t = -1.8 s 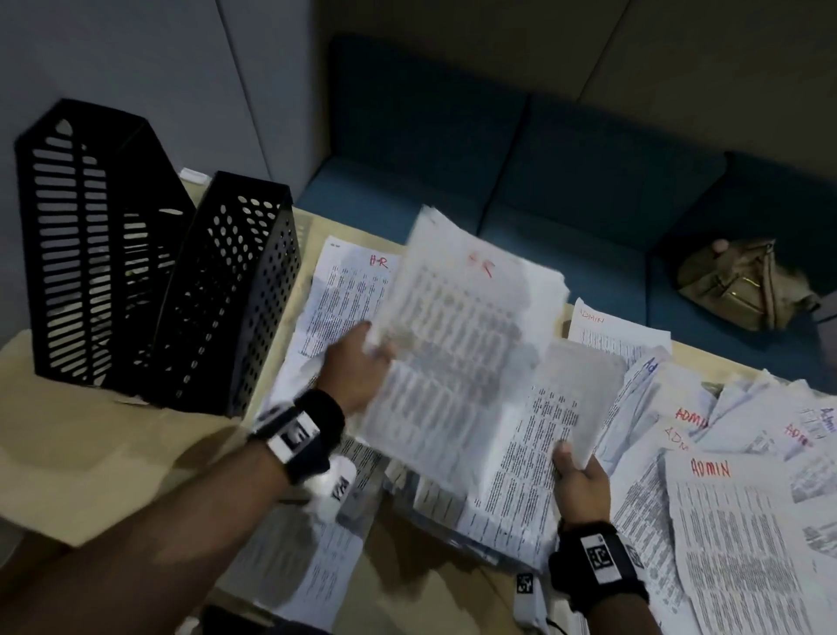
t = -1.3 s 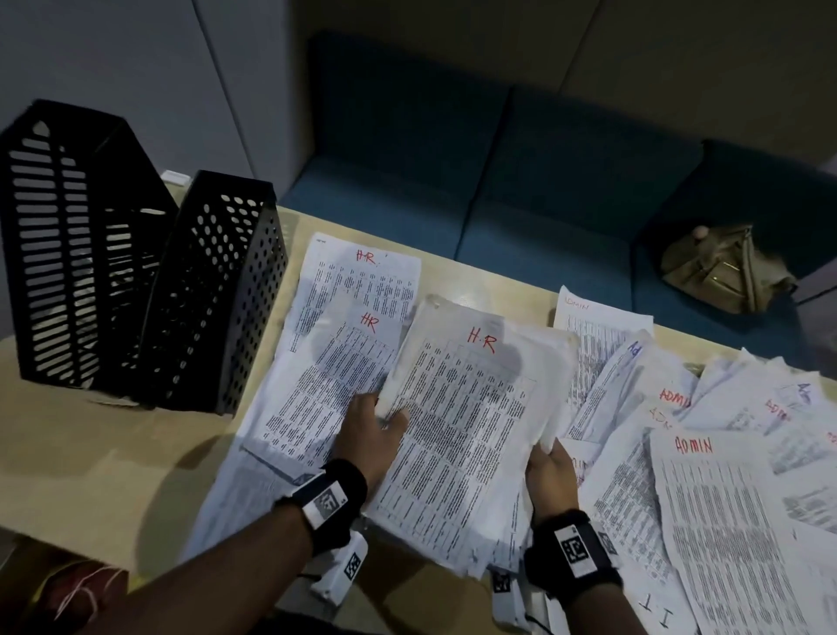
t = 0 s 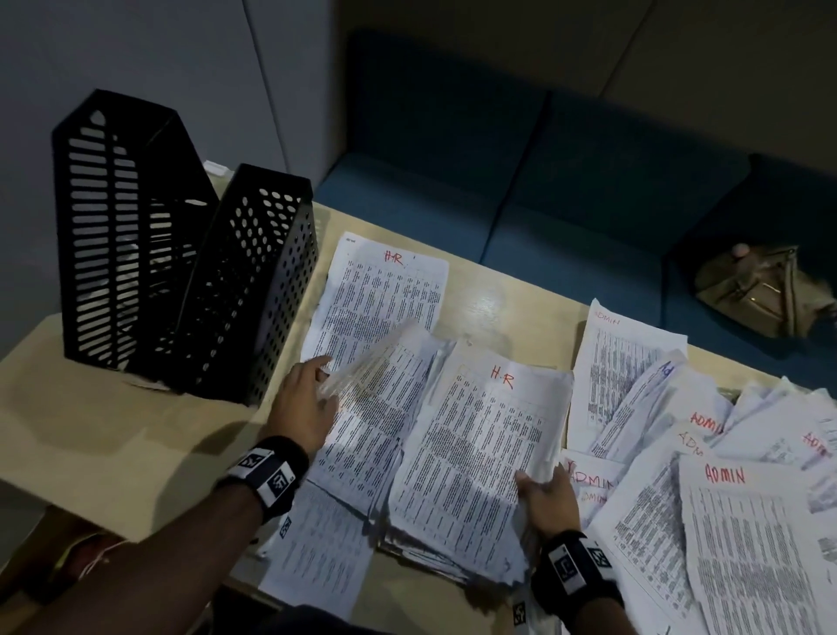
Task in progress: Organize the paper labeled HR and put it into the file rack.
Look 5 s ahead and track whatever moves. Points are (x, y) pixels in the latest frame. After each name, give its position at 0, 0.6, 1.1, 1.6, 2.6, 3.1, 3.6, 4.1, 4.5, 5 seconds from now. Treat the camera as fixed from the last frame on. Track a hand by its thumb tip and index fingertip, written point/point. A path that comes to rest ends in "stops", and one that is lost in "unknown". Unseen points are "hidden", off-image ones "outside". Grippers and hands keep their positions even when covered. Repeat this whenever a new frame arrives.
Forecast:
stack of HR papers: (477, 461) (477, 462) (478, 467) (480, 472) (463, 463) (458, 477) (462, 477) (499, 451) (482, 467) (439, 447)
loose bunch of HR sheets: (366, 426) (356, 408) (418, 431) (474, 451) (458, 454) (460, 471) hidden hidden hidden hidden
printed sheet labeled H-R: (379, 299) (379, 299) (379, 299) (379, 299) (379, 299) (379, 299) (396, 338) (393, 381) (427, 351) (462, 453)
left hand: (336, 398)/(330, 360) (323, 355)/(318, 332) unknown

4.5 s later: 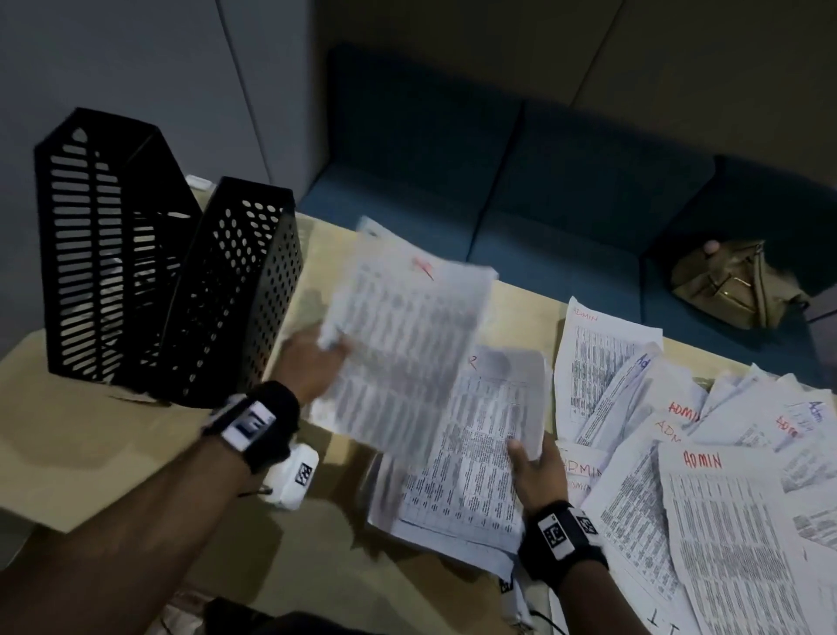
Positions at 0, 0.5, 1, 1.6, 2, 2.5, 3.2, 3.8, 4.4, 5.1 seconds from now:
stack of HR papers: (471, 465) (427, 447) (440, 403) (486, 366) (473, 365) (464, 361) (487, 369) (475, 387) (370, 411) (50, 234)
printed sheet labeled H-R: (403, 343) (431, 438) hidden hidden hidden hidden hidden hidden hidden hidden
left hand: (345, 338)/(342, 341) (393, 456)/(365, 400) (402, 374)/(397, 363) (431, 355)/(431, 295) (427, 335)/(441, 313) (415, 320)/(420, 310) (421, 366)/(428, 336) (389, 419)/(414, 393) (289, 400)/(292, 387) outside
right hand: (510, 437)/(523, 428) (479, 424)/(489, 420) (484, 401)/(493, 384) (523, 360)/(584, 336) (529, 348)/(568, 301) (525, 333)/(565, 313) (497, 368)/(520, 359) (484, 400)/(493, 402) (388, 394)/(398, 383) (355, 417)/(349, 400)

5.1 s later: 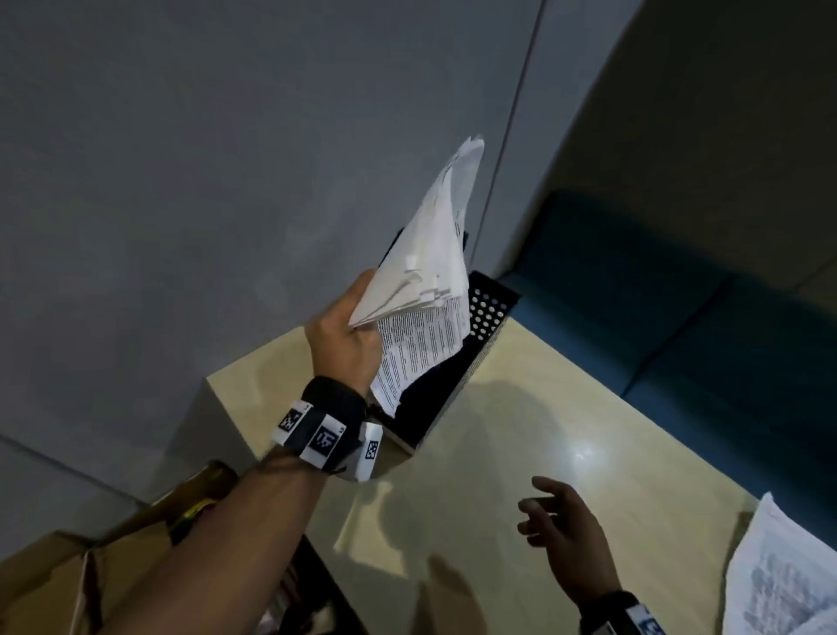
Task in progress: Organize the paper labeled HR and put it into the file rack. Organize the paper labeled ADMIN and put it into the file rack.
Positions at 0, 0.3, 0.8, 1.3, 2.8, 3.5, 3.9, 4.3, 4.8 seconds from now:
stack of HR papers: (421, 288) (457, 298) (486, 316) (485, 347) hidden hidden hidden (630, 457) (630, 457)
left hand: (366, 311)/(377, 275) (401, 325)/(415, 282) (450, 337)/(447, 322) (440, 388)/(448, 344) outside outside outside outside outside
right hand: (530, 502)/(529, 484) (538, 511)/(537, 491) (553, 499)/(552, 480) (578, 530)/(578, 511) outside outside outside outside outside

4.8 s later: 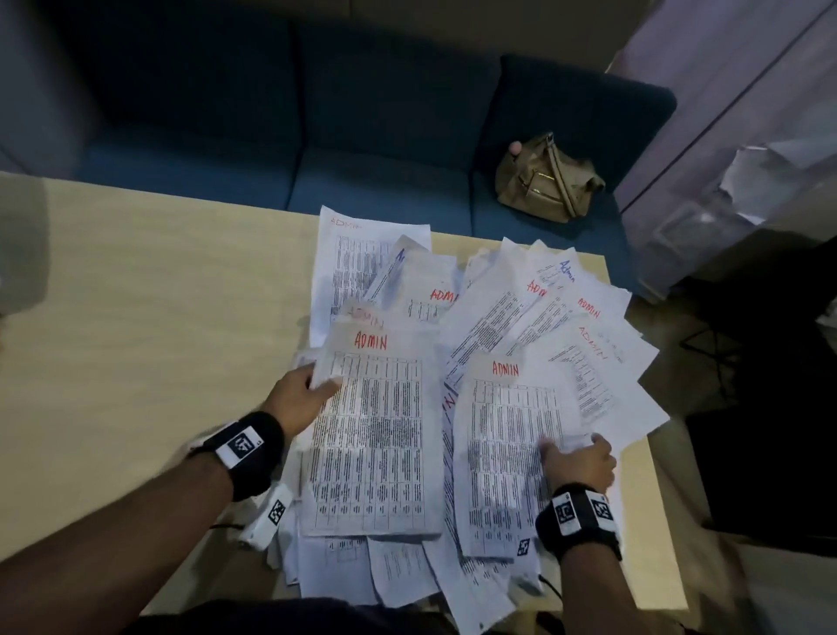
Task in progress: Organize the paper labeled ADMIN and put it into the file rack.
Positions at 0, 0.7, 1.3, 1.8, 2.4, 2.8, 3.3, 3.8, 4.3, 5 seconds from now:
stack of ADMIN papers: (374, 429) (380, 428) (374, 429) (347, 422) (376, 412) (374, 443) (362, 474) stops
printed sheets labeled ADMIN: (513, 452) (569, 412) (523, 386) (461, 371) (386, 401) hidden hidden hidden hidden hidden
printed sheets labeled ADMIN: (556, 318) (556, 318) (556, 318) (556, 318) (556, 318) (556, 318) (556, 318) (536, 340) (480, 332) (521, 287)
left hand: (339, 375)/(340, 368) (336, 369)/(342, 355) (335, 375)/(340, 359) (329, 360)/(333, 350) (313, 337)/(337, 350) (353, 389)/(356, 362) (352, 384)/(371, 346) (333, 405)/(331, 386) (332, 405)/(331, 384) (330, 399)/(332, 390)
right hand: (542, 442)/(590, 440) (613, 429)/(628, 431) (581, 406)/(621, 392) (535, 359)/(550, 349) (443, 388)/(449, 390) (442, 376)/(490, 343) (434, 368)/(432, 362) (526, 405)/(586, 402) (514, 379)/(548, 386) (573, 321)/(578, 325)

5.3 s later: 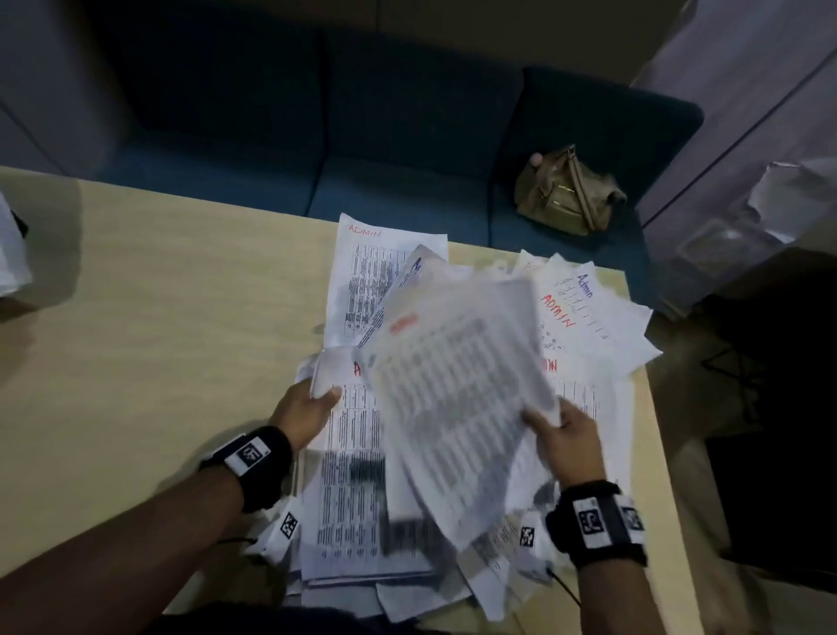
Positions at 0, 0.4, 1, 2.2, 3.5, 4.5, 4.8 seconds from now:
stack of ADMIN papers: (353, 484) (391, 459) (403, 463) (389, 512) (398, 440) (373, 472) (368, 479)
printed sheets labeled ADMIN: (455, 406) (417, 427) hidden hidden hidden hidden hidden
printed sheets labeled ADMIN: hidden hidden hidden (485, 427) (420, 433) hidden hidden
left hand: (343, 387)/(344, 385) (348, 373)/(346, 371) (357, 417)/(363, 391) (358, 438)/(365, 439) (361, 366)/(373, 367) (351, 385)/(352, 367) (335, 401)/(318, 358)
right hand: (525, 404)/(526, 400) (488, 422)/(491, 406) (475, 369)/(531, 342) (539, 418)/(537, 422) (467, 393)/(465, 405) (414, 386)/(432, 376) (424, 372)/(427, 375)

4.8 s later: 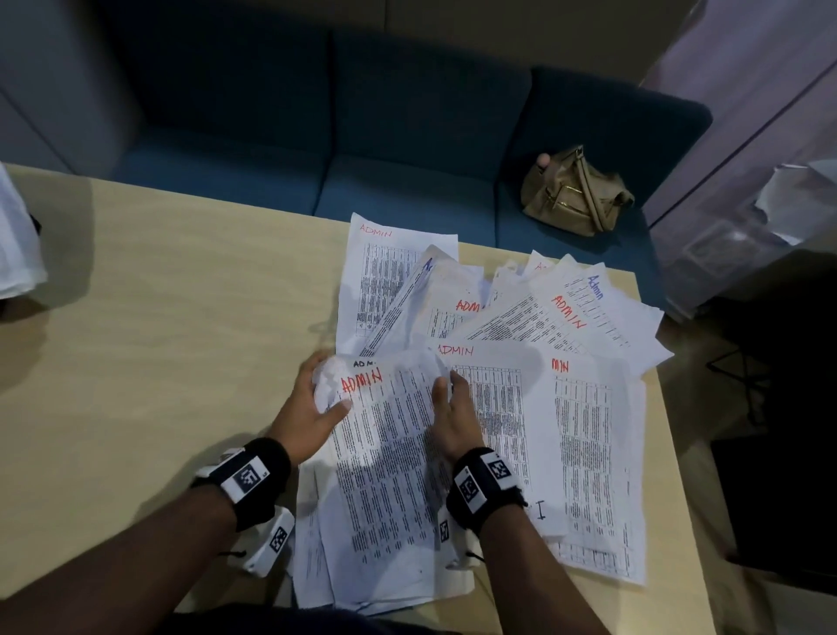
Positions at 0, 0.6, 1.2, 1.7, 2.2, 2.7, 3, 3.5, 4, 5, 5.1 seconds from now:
stack of ADMIN papers: (382, 478) (374, 477) (414, 444) (396, 449) (402, 456) (402, 462) (389, 486) (383, 499) (370, 490) stops
sheets labeled ADMIN and IT: hidden hidden (497, 393) (592, 300) (408, 450) hidden hidden hidden hidden hidden hidden
sheets labeled ADMIN and IT: (500, 406) (500, 406) (500, 406) (500, 406) (500, 406) (500, 406) (500, 406) (500, 406) (492, 429) (558, 340) (546, 299)
left hand: (349, 400)/(331, 358) (318, 397)/(324, 388) (358, 373)/(351, 361) (339, 372)/(333, 358) (369, 369)/(359, 346) (369, 388)/(382, 330) (353, 398)/(382, 361) (367, 420)/(357, 365) (334, 416)/(333, 378) (346, 395)/(334, 374) (341, 388)/(335, 379)
right hand: (438, 371)/(440, 375) (452, 432)/(442, 423) (520, 419)/(524, 415) (669, 323)/(667, 312) (459, 417)/(463, 415) (450, 393)/(472, 383) (448, 378)/(489, 338) (435, 394)/(440, 385) (520, 435)/(567, 418) (609, 337)/(634, 315) (595, 320)/(646, 291)

